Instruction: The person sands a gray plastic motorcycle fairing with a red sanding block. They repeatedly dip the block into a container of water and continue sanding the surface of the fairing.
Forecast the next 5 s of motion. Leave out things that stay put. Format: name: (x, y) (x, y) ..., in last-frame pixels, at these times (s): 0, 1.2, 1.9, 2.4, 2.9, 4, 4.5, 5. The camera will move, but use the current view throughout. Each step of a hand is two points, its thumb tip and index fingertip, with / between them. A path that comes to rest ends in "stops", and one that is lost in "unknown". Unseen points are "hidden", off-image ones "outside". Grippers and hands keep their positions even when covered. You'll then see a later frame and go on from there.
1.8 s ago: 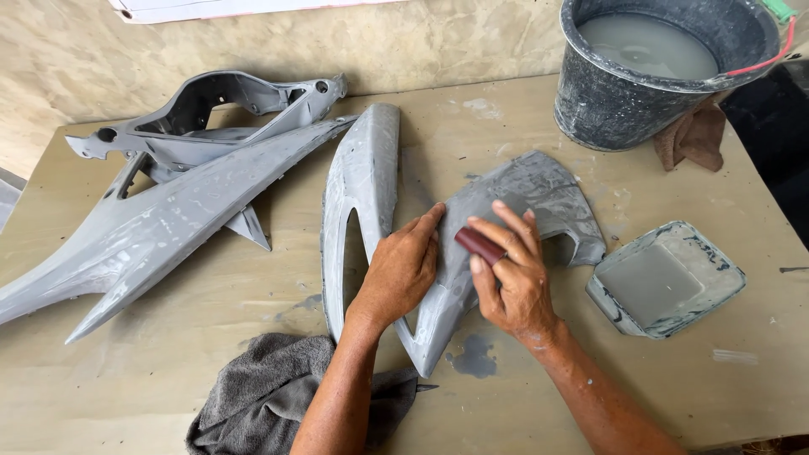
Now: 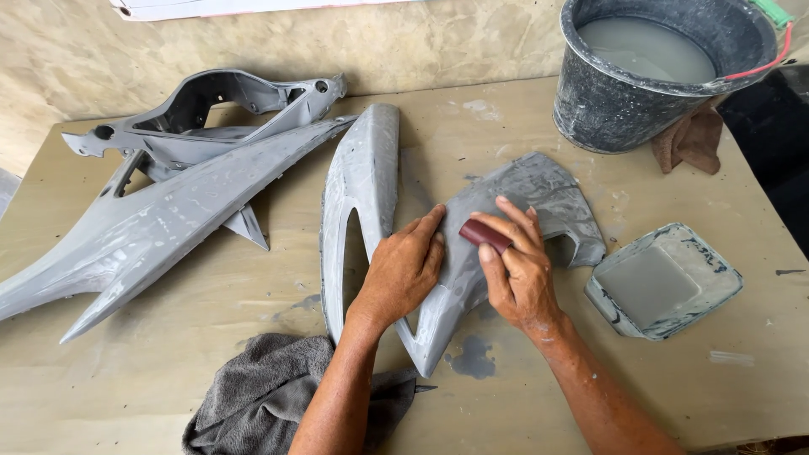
red sanding block: (484, 236) (482, 236) (473, 229) (467, 234) (462, 211) (480, 230) (489, 216) (506, 215)
left hand: (436, 239)/(443, 209) (465, 265)/(436, 212) (463, 267)/(436, 213) (467, 268)/(427, 204) (467, 269)/(421, 202) (465, 267)/(430, 208) (465, 268)/(435, 211) (464, 266)/(436, 212)
right hand: (483, 241)/(469, 229) (476, 243)/(467, 236) (472, 239)/(464, 242) (470, 240)/(472, 258) (463, 221)/(462, 228) (484, 239)/(466, 234) (492, 229)/(476, 219) (508, 226)/(492, 216)

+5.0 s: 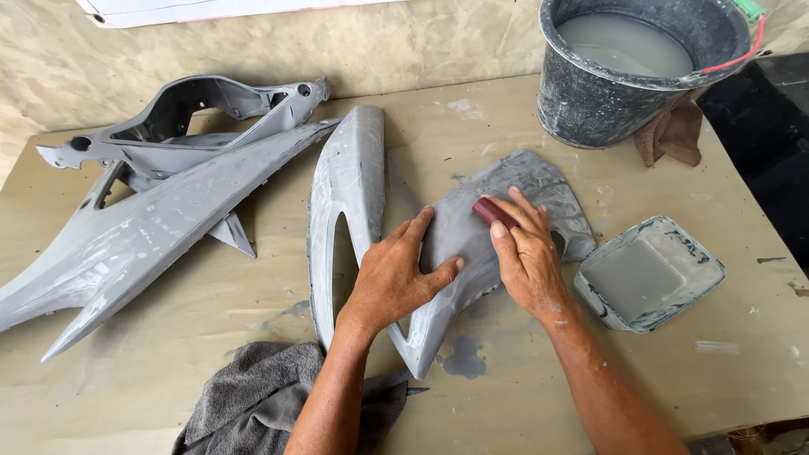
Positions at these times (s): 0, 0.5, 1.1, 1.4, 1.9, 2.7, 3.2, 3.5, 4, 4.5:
red sanding block: (494, 214) (499, 223) (491, 231) (487, 229) (488, 227) (476, 228) (475, 213) (465, 226) (464, 218) (482, 208)
left hand: (454, 266)/(425, 213) (454, 260)/(447, 207) (460, 265)/(442, 209) (465, 269)/(432, 208) (464, 270)/(432, 208) (466, 272)/(431, 209) (466, 272)/(429, 208) (465, 274)/(424, 205) stops
right hand: (496, 225)/(481, 215) (496, 236)/(484, 217) (491, 240)/(480, 228) (485, 238)/(474, 225) (488, 234)/(476, 222) (479, 238)/(464, 230) (476, 224)/(468, 225) (469, 234)/(458, 236) (467, 228)/(461, 227) (481, 222)/(469, 216)

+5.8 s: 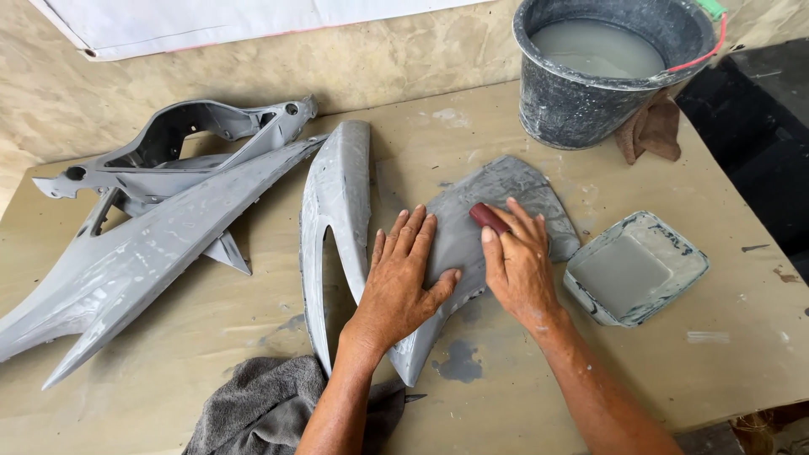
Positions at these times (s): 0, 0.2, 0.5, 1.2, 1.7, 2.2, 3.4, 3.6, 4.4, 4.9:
red sanding block: (490, 220) (476, 232) (483, 224) (498, 220) (496, 225) (480, 233) (504, 221) (482, 233) (456, 235) (455, 223)
left hand: (456, 276)/(432, 217) (455, 275)/(438, 219) (456, 276)/(443, 221) (455, 274)/(440, 220) (457, 272)/(432, 216) (458, 272)/(432, 216) (458, 270)/(432, 215) (459, 272)/(427, 216) (460, 277)/(408, 209) (461, 277)/(408, 209)
right hand: (484, 233)/(478, 220) (475, 241)/(462, 228) (479, 236)/(468, 224) (491, 233)/(485, 219) (487, 239)/(483, 222) (475, 248)/(468, 227) (495, 234)/(489, 220) (480, 244)/(469, 229) (460, 240)/(446, 240) (458, 232)/(447, 231)

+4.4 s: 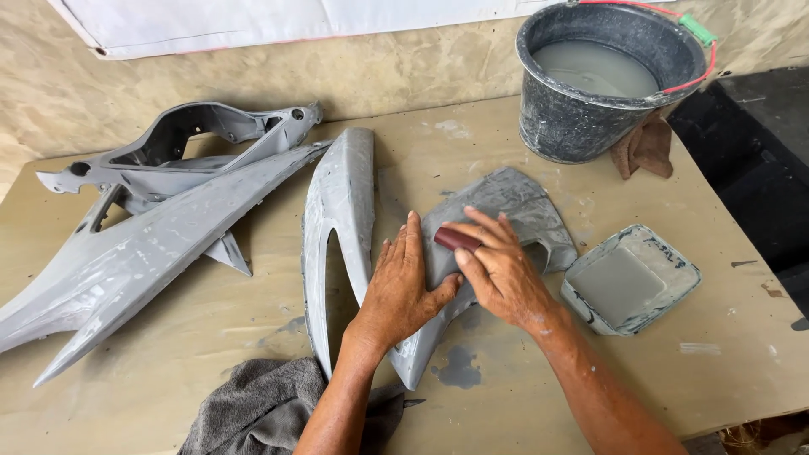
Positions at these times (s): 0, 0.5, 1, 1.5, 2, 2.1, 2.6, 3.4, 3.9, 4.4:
red sanding block: (458, 240) (456, 229) (454, 214) (447, 215) (441, 221) (442, 215) (440, 210) (451, 198) (449, 206) (446, 215)
right hand: (462, 245)/(447, 245) (459, 237)/(448, 237) (457, 224)/(443, 225) (445, 224)/(443, 236) (443, 222)/(447, 243) (445, 217)/(442, 229) (443, 216)/(440, 228) (449, 202)/(448, 216) (451, 211)/(448, 228) (449, 219)/(444, 232)

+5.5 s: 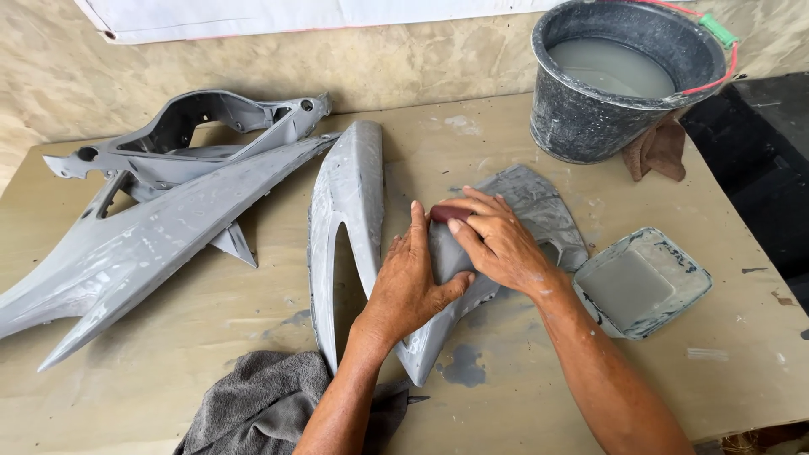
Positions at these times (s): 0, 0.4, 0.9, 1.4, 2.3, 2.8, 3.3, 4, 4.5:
red sanding block: (451, 214) (451, 208) (450, 216) (455, 211) (471, 216) (478, 218) (484, 219) (588, 258) (625, 258)
left hand: (465, 283)/(410, 210) (467, 282)/(409, 209) (468, 282)/(410, 208) (470, 282)/(412, 207) (470, 280)/(430, 218) (468, 279)/(437, 220) (469, 279)/(447, 222) (576, 295)/(571, 289) (599, 296)/(596, 284)
right hand: (452, 222)/(453, 242) (451, 217)/(451, 235) (453, 220)/(453, 237) (459, 215)/(446, 219) (474, 221)/(461, 224) (480, 230)/(465, 224) (485, 230)/(475, 228) (587, 272)/(590, 274) (622, 275)/(634, 278)

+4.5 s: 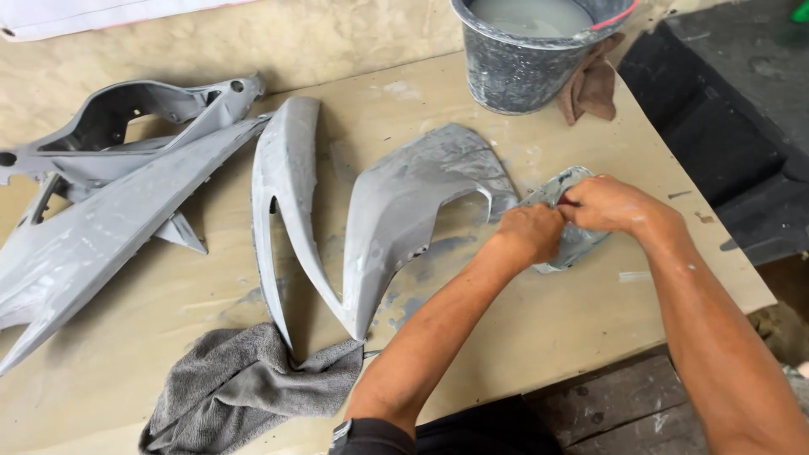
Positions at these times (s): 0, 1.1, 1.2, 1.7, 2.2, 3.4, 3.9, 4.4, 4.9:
red sanding block: (566, 200) (400, 187) (414, 172) (401, 184) (402, 193) (385, 185) (382, 179) (384, 169) (383, 168)
left hand: (547, 240)/(545, 229) (367, 198)/(355, 176) (366, 198)/(356, 177) (359, 205)/(363, 178) (363, 204)/(362, 183) (364, 203)/(365, 185) (366, 204)/(364, 184) (367, 207)/(357, 181) (366, 207)/(355, 180)
right hand: (562, 216)/(575, 218) (400, 196)/(391, 187) (408, 187)/(403, 179) (399, 195)/(390, 187) (399, 203)/(388, 194) (385, 190)/(375, 189) (383, 184)/(373, 184) stops

